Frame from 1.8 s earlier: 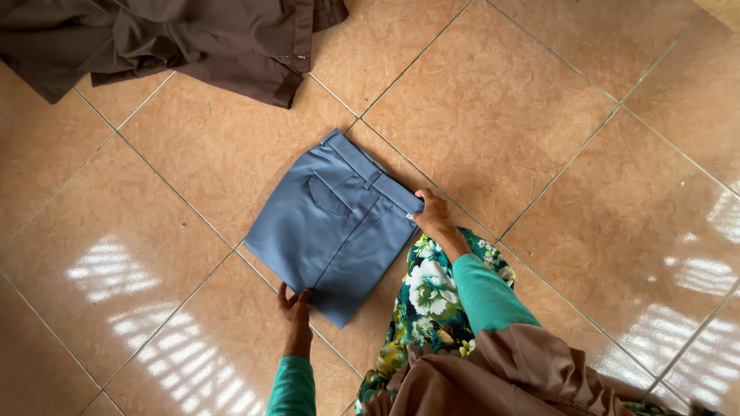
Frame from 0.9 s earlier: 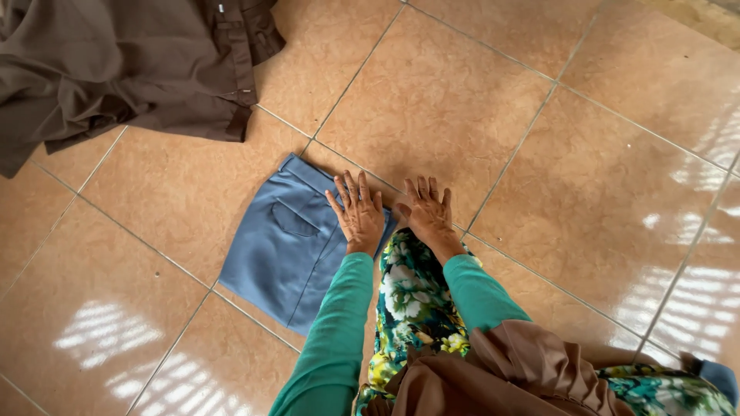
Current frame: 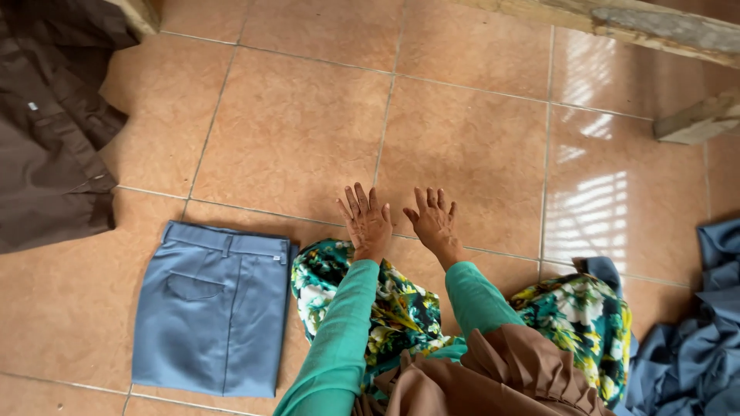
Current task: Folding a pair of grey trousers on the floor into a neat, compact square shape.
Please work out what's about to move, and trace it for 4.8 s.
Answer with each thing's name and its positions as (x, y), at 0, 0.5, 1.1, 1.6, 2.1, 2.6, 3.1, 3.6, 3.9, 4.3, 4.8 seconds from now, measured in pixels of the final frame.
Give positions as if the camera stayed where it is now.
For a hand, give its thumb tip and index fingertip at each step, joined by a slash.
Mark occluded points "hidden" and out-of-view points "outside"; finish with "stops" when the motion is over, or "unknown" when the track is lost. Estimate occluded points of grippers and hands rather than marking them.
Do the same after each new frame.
left hand: (386, 204)/(371, 189) (448, 213)/(435, 195) (576, 250)/(570, 225) (652, 367)/(668, 346) (700, 398)/(685, 382) (701, 396)/(681, 390) outside/(697, 371) (620, 276)/(612, 261) (726, 378)/outside outside (650, 236)/(645, 251)
right hand: (405, 210)/(417, 189) (471, 222)/(487, 208) (596, 259)/(617, 252) (710, 397)/(738, 398) outside outside (703, 406)/(715, 396) (727, 388)/(739, 375) outside outside outside

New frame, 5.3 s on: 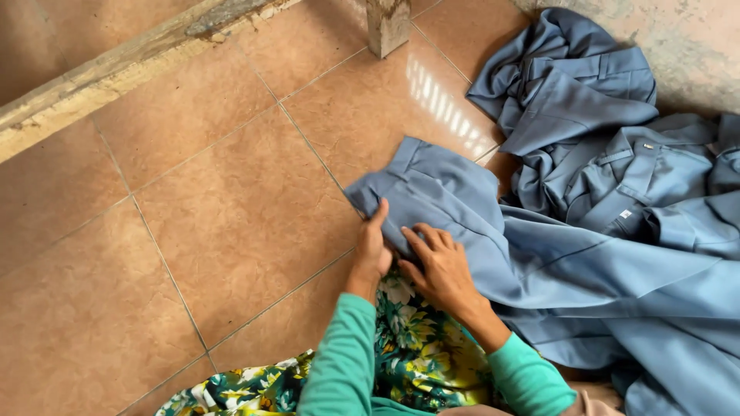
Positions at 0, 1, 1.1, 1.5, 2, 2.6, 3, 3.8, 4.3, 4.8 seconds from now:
grey-blue trousers: (520, 254) (426, 201) (401, 203) (353, 219) (309, 235) (295, 240) (253, 268) (241, 275) (194, 300) (199, 301)
left hand: (383, 193)/(382, 197) (275, 252)/(295, 266) (250, 274)/(269, 285) (192, 319)/(210, 325) (186, 342)/(215, 352) (236, 310)/(254, 315) (217, 349)/(192, 345) (224, 289)/(251, 276) (151, 358)/(171, 336) (186, 338)/(203, 332)
right hand: (401, 262)/(403, 229) (358, 237)/(341, 215) (335, 250)/(311, 231) (313, 296)/(281, 285) (313, 300)/(292, 283) (313, 295)/(301, 288) (313, 291)/(301, 289) (312, 284)/(305, 273) (324, 279)/(308, 272) (364, 231)/(357, 222)

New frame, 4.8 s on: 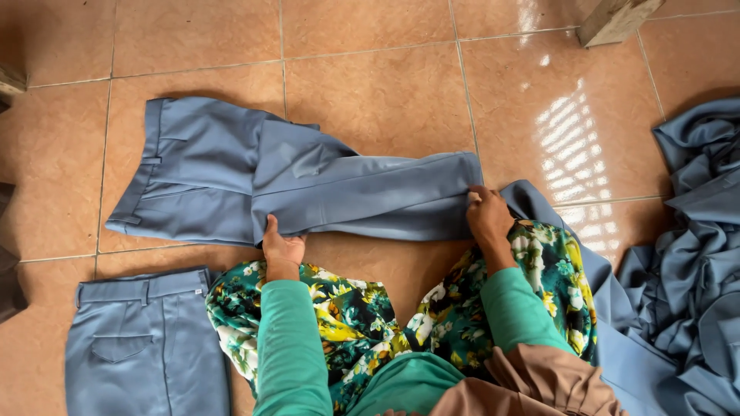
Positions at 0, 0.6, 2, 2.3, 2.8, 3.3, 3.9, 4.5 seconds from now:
left hand: (266, 211)/(277, 214) (267, 211)/(281, 216) (332, 240)/(345, 249) (319, 233)/(329, 239) (282, 222)/(279, 229) (300, 233)/(297, 239) (299, 236)/(294, 241) (311, 244)/(302, 255)
right hand: (477, 200)/(473, 187) (438, 145)/(448, 142) (468, 187)/(481, 186) (468, 196)/(475, 196) (462, 203)/(472, 203) (469, 208)/(477, 213) (471, 212)/(478, 215) (470, 218)/(486, 193)

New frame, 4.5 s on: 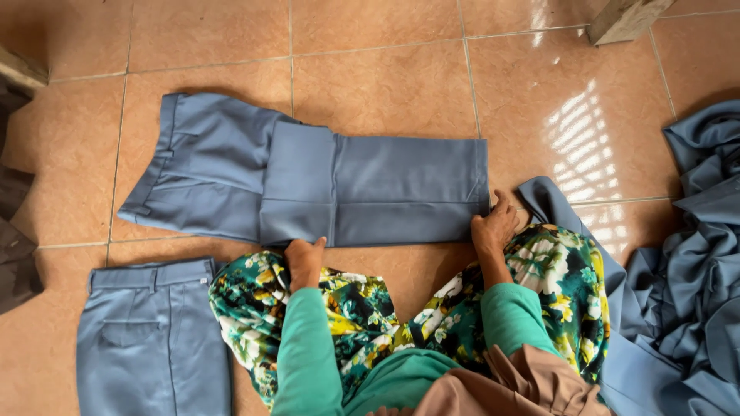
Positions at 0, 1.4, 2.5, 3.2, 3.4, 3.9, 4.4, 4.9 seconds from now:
grey-blue trousers: (310, 183) (298, 165) (306, 182) (399, 177) (389, 177) (337, 182) (329, 187) (329, 187)
left hand: (321, 239)/(312, 249) (345, 158)/(335, 140) (347, 194)/(336, 184) (470, 206)/(464, 189) (481, 208)/(478, 191) (321, 189)/(333, 194) (323, 217)/(314, 206) (332, 227)/(332, 219)
right hand: (480, 217)/(496, 192) (428, 157)/(436, 137) (470, 187)/(484, 178) (610, 176)/(595, 155) (575, 170)/(559, 154) (392, 186)/(395, 156) (465, 189)/(478, 175) (474, 198)/(493, 171)

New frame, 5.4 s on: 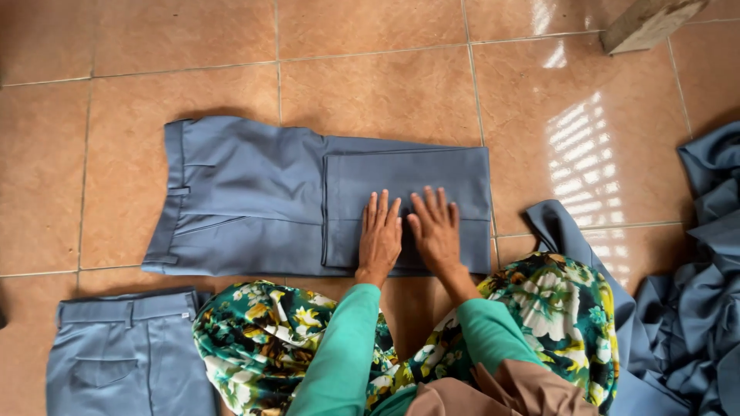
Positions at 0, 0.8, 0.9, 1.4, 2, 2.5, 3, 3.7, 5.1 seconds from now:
grey-blue trousers: (324, 202) (324, 202) (324, 202) (324, 202) (324, 202) (324, 202) (320, 190) (424, 214) (386, 208)
left hand: (394, 220)/(394, 201) (380, 179)/(368, 157) (356, 174)/(343, 153) (394, 212)/(381, 186) (364, 218)/(349, 195) (364, 224)/(349, 202) (363, 236)/(349, 217) (486, 251)/(485, 239) (337, 251)/(306, 245)
right hand: (414, 216)/(418, 194) (430, 177)/(439, 154) (451, 172)/(462, 151) (457, 171)/(466, 152) (387, 212)/(391, 187) (456, 219)/(472, 198) (487, 214)/(500, 204) (539, 228)/(538, 195) (417, 275)/(422, 231)

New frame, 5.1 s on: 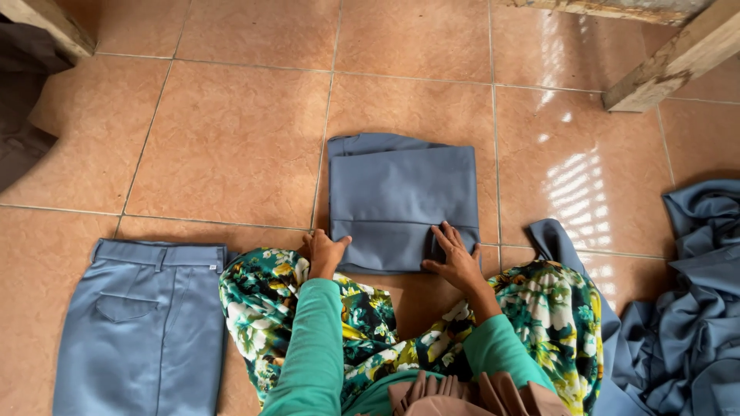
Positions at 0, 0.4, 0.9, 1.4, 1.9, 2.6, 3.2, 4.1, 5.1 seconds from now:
grey-blue trousers: (402, 206) (402, 205) (344, 206) (401, 179) (405, 183) (412, 190) (412, 190) (412, 190) (399, 205)
left hand: (351, 239)/(322, 231) (358, 228)/(344, 233) (340, 206)/(329, 201) (419, 251)/(420, 282) (354, 222)/(336, 227) (409, 242)/(402, 219) (364, 212)/(347, 194) (383, 205)/(364, 183) (393, 241)/(385, 250)
right hand: (423, 264)/(432, 227) (420, 283)/(431, 230) (411, 267)/(402, 247) (437, 237)/(439, 229) (459, 239)/(460, 225) (451, 229)/(462, 209) (432, 233)/(444, 214) (450, 193)/(462, 176) (478, 207)/(478, 209)

